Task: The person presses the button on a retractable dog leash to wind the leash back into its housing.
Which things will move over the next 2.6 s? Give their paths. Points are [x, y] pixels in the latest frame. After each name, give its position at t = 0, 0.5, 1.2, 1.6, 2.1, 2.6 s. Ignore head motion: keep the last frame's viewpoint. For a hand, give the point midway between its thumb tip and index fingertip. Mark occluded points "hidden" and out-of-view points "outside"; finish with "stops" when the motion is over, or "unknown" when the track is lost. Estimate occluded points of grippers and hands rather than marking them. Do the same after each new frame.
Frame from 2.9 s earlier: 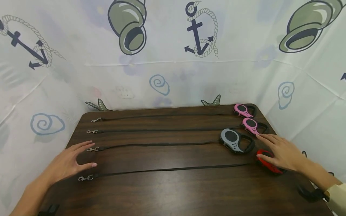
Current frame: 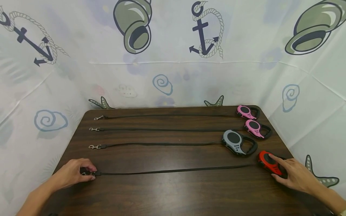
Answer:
red retractable dog leash: [270, 162] [269, 161] [272, 160] [273, 159] [273, 154] [275, 148]
left hand: [91, 175] [91, 175] [90, 174] [89, 173] [90, 168] [92, 158]
right hand: [264, 166] [265, 165] [267, 163] [268, 161] [268, 156] [272, 147]

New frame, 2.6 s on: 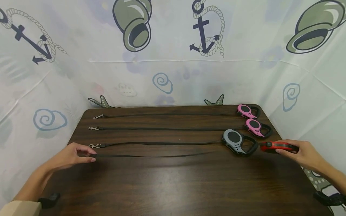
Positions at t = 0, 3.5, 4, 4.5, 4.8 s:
red retractable dog leash: [276, 147] [263, 121] [261, 121] [259, 123] [257, 123]
left hand: [91, 157] [84, 128] [86, 128] [89, 127] [91, 127]

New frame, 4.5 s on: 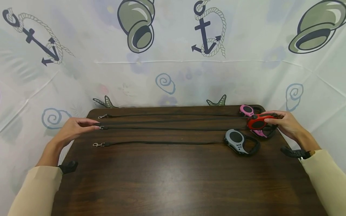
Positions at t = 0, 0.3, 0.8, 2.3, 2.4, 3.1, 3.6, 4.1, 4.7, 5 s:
red retractable dog leash: [261, 122] [259, 123] [254, 123] [244, 124] [243, 124] [236, 126] [233, 127] [228, 128] [221, 130] [218, 131]
left hand: [94, 126] [96, 126] [101, 126] [111, 126] [112, 126] [116, 128] [121, 129] [126, 130] [130, 132] [133, 133]
right hand: [257, 117] [255, 118] [251, 118] [241, 120] [239, 120] [233, 121] [230, 122] [225, 124] [219, 126] [215, 127]

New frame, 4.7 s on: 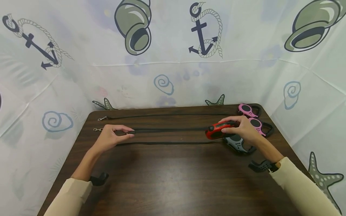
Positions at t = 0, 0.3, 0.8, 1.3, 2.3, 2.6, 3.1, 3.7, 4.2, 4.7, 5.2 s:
red retractable dog leash: [219, 131] [216, 131] [211, 133] [207, 134] [198, 134] [195, 134] [192, 136] [189, 136] [187, 137] stops
left hand: [129, 134] [132, 134] [135, 135] [140, 135] [147, 136] [150, 137] [155, 137] [161, 138] [164, 138] [167, 138] [168, 138]
right hand: [217, 126] [213, 127] [208, 129] [203, 130] [194, 130] [192, 131] [189, 132] [186, 132] [183, 133] stops

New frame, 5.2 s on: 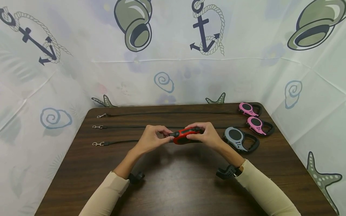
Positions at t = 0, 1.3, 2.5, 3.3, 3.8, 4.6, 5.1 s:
red retractable dog leash: [185, 136] [176, 145] [159, 155] [154, 154] stops
left hand: [168, 137] [164, 143] [147, 150] [142, 150] [142, 151] [141, 144] [136, 142]
right hand: [182, 132] [173, 138] [159, 147] [156, 147] [157, 148] [163, 146] [176, 144]

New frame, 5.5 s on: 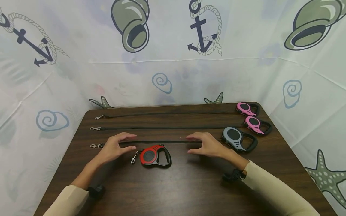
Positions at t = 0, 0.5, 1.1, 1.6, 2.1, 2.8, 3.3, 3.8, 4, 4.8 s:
left hand: [131, 142] [124, 141] [119, 140] [114, 140] [109, 140] [105, 142] [102, 145] stops
right hand: [183, 145] [199, 144] [217, 144] [229, 143] [234, 143] stops

